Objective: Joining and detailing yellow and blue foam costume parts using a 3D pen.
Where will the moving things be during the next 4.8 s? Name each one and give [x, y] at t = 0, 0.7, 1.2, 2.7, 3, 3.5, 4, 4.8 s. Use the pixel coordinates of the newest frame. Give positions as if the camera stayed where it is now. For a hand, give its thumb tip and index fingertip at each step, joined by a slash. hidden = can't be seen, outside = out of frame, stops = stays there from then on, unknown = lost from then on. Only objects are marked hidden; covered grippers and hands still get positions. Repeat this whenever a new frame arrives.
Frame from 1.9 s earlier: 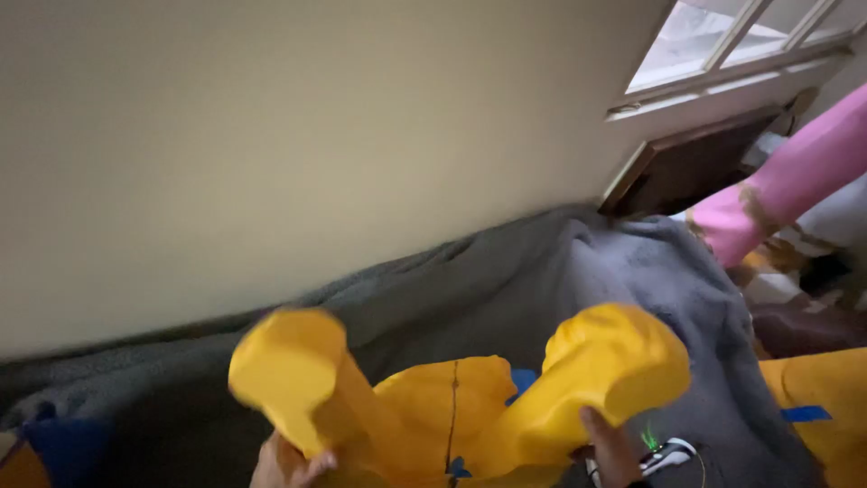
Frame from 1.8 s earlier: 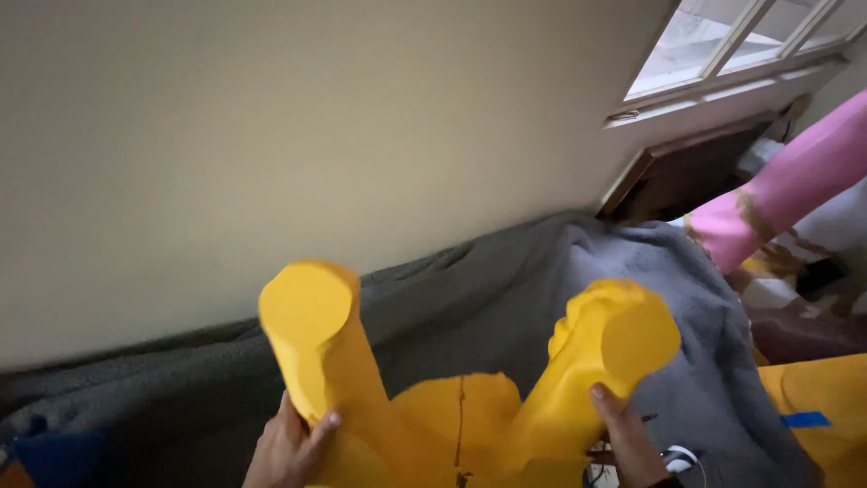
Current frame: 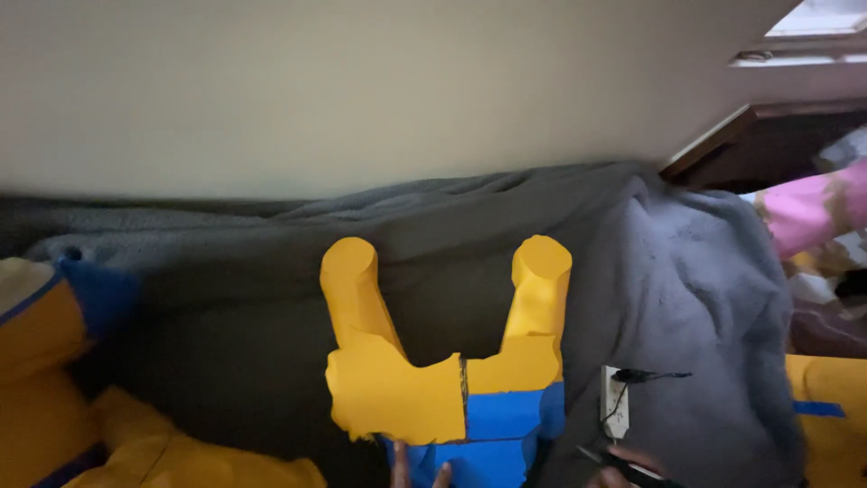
yellow and blue two-legged costume part: [454, 400] [452, 392] [458, 393] [425, 398] [420, 400] [420, 409] stops
black and white 3D pen: hidden [555, 466] [477, 453] [462, 452] [446, 447] [436, 462] [445, 463] [433, 464]
left hand: [441, 471]/[420, 453] [449, 475]/[454, 452] outside/[451, 462] [403, 462]/[396, 432] [405, 460]/[397, 430] [411, 468]/[399, 438] [408, 466]/[402, 445] [412, 463]/[392, 435]

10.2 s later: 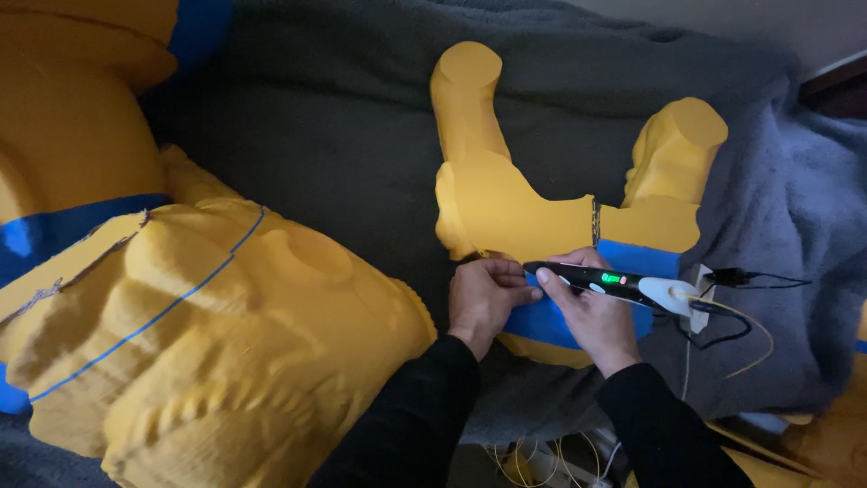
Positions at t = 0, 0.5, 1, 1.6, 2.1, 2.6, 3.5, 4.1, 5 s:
black and white 3D pen: [614, 283] [621, 284] [631, 277] [639, 275] [644, 278] [647, 279] [642, 283] [641, 286] [628, 286]
left hand: [538, 297]/[527, 277] [536, 297]/[526, 277] [524, 262]/[524, 280] [524, 266]/[524, 279] [529, 271]/[526, 281] [545, 296]/[528, 287] stops
right hand: [540, 275]/[554, 267] [550, 276]/[565, 274] [557, 272]/[571, 276] [563, 272]/[573, 275] [572, 270]/[581, 276] [573, 274]/[583, 280] [569, 276]/[579, 280] [567, 278]/[577, 281] [556, 279]/[565, 280]

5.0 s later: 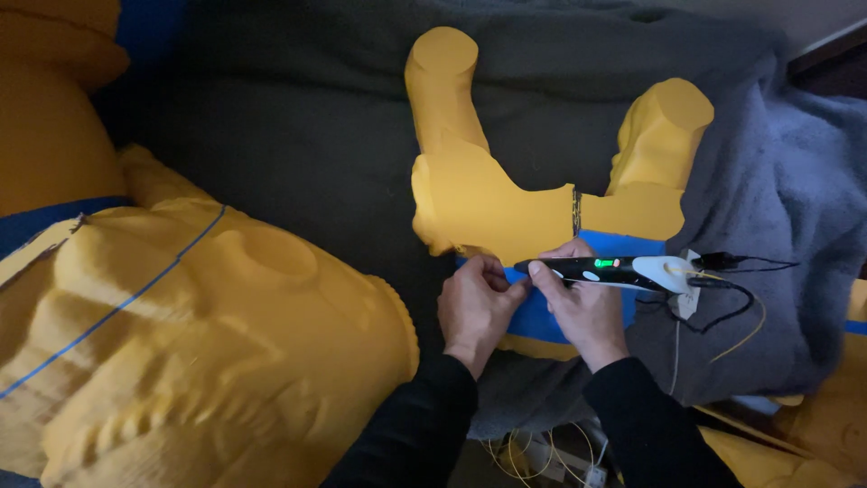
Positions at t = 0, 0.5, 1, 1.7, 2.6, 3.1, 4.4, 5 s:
left hand: [528, 284]/[499, 277] [518, 281]/[504, 275] [503, 260]/[500, 266] [497, 264]/[502, 268] [502, 258]/[498, 271] [488, 250]/[496, 268] [497, 261]/[498, 271] [496, 260]/[497, 271]

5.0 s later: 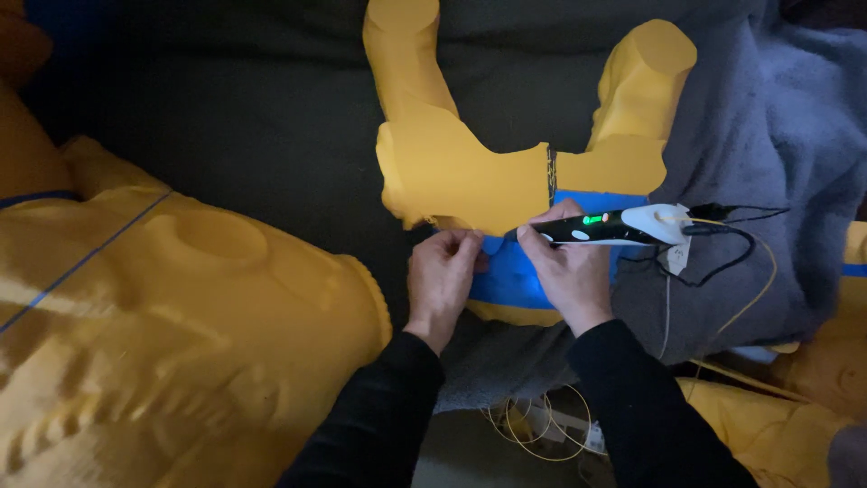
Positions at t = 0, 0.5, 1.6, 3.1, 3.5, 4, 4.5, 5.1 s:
yellow and blue two-legged costume part: [524, 191] [526, 191] [521, 192] [522, 190] [522, 190] [521, 188] [520, 190] [535, 207]
black and white 3D pen: [596, 226] [593, 226] [590, 229] [578, 237] [582, 236] [573, 235] [578, 235] [753, 444]
left hand: [475, 232]/[479, 243] [476, 231]/[479, 244] [489, 229]/[474, 247] [466, 220]/[479, 248] [467, 223]/[479, 247] [465, 225]/[477, 247] [469, 228]/[476, 246] [491, 242]/[489, 256]
right hand: [521, 229]/[533, 233] [518, 231]/[530, 233] [517, 229]/[532, 233] [501, 237]/[518, 235] [504, 235]/[521, 233] [496, 236]/[512, 233] [503, 233]/[516, 234] [662, 386]/[660, 377]

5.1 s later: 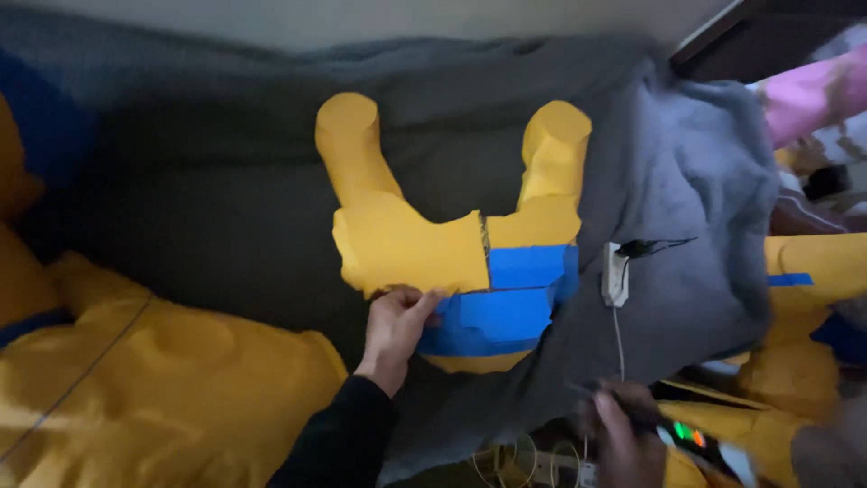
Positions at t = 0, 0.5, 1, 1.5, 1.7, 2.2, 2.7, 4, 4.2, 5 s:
yellow and blue two-legged costume part: [467, 258] [498, 273] [511, 256] [508, 251] stops
black and white 3D pen: [677, 434] [710, 468] [660, 373] [635, 340] [633, 339] [639, 341] [639, 339] [635, 335] [635, 334] [627, 334]
left hand: [435, 293]/[435, 304] [452, 313]/[423, 306] [530, 271]/[523, 206] [523, 287]/[514, 211] stops
right hand: [600, 395]/[599, 387] [654, 418]/[645, 415] [626, 330]/[614, 340] [603, 301]/[594, 309] [604, 300]/[594, 307] [608, 298]/[598, 305] [602, 297]/[594, 304] [592, 296]/[590, 301] [593, 296]/[590, 302] [582, 298]/[581, 301]

